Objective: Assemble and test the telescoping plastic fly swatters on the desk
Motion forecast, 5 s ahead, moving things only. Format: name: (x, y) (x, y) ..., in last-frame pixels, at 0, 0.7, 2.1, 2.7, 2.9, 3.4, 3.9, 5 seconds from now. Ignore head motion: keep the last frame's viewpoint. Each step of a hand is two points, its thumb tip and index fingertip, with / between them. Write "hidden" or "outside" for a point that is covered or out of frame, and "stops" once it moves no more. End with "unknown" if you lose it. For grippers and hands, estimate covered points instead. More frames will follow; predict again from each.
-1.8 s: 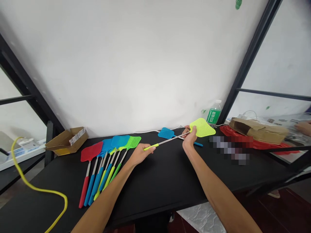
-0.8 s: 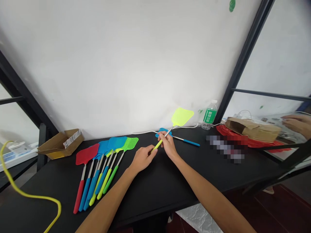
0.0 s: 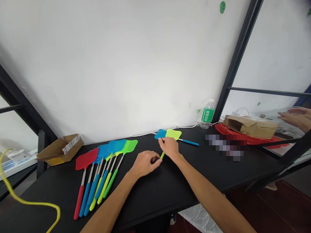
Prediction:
yellow fly swatter: (169, 143) (178, 147) stops
green fly swatter: (120, 162) (123, 162) (148, 147) (149, 152) stops
left hand: (161, 160)/(160, 162) (143, 152)/(143, 150) (150, 147)/(150, 146) (153, 146)/(153, 154) stops
right hand: (160, 138)/(162, 147) (163, 141)/(165, 146) (152, 141)/(153, 146) (152, 141)/(154, 147) (152, 141)/(153, 147) (151, 142)/(152, 149) (153, 140)/(152, 147) (153, 140)/(155, 149)

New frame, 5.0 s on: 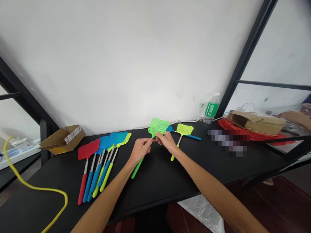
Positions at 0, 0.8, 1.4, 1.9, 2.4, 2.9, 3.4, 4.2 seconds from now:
green fly swatter: (150, 144) (155, 142) (156, 142) (155, 142) (157, 139) (158, 139) (156, 142) (157, 141)
right hand: (155, 133)/(156, 142) (154, 133)/(159, 141) (156, 135)/(162, 141) (156, 133)/(161, 140) (158, 130)/(163, 136) (158, 130)/(163, 137) unknown

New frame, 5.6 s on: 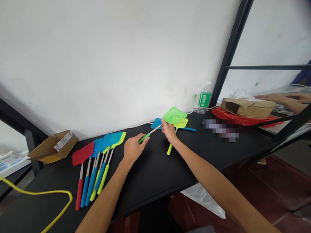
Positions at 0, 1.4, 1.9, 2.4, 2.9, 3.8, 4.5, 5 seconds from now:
green fly swatter: (162, 125) (164, 126) (158, 127) (149, 138) (147, 135) (153, 131) (154, 134) (157, 134)
left hand: (148, 138)/(146, 137) (146, 136)/(145, 135) (132, 130)/(132, 133) (144, 136)/(146, 146) (143, 135)/(146, 142) (143, 134)/(145, 142) (146, 135)/(149, 145) (147, 136)/(149, 145)

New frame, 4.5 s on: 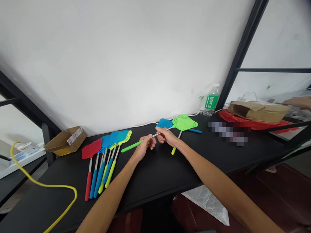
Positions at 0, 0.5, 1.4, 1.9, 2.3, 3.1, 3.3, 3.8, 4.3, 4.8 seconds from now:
left hand: (152, 134)/(155, 143) (153, 135)/(155, 143) (151, 134)/(153, 125) (151, 133)/(159, 133) (145, 131)/(154, 133) (140, 129)/(150, 126) (149, 131)/(156, 132) (152, 134)/(153, 146) (149, 133)/(148, 143) (149, 133)/(147, 143)
right hand: (156, 127)/(164, 138) (152, 130)/(154, 144) (151, 131)/(148, 124) (151, 131)/(142, 130) (156, 127)/(143, 135) (161, 121)/(146, 126) (155, 128)/(146, 127) (151, 131)/(152, 145) (154, 129)/(152, 137) (156, 127)/(160, 137)

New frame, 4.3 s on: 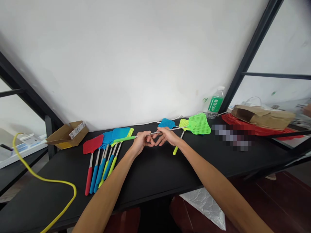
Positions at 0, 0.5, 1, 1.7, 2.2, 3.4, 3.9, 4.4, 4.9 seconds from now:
right hand: (156, 127)/(153, 136) (159, 126)/(162, 136) (155, 129)/(157, 142) (154, 132)/(152, 137) (152, 133)/(148, 141) (153, 133)/(150, 142) (153, 133)/(150, 142) (153, 131)/(153, 139) (154, 128)/(159, 138)

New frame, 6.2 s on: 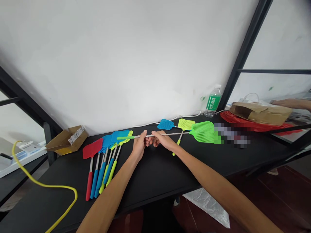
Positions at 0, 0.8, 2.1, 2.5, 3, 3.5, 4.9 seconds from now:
green fly swatter: (168, 135) (169, 137) outside outside outside outside outside
left hand: (147, 130)/(147, 140) (143, 130)/(139, 140) outside outside outside outside outside
right hand: (151, 131)/(149, 141) (150, 133)/(145, 140) outside outside outside outside outside

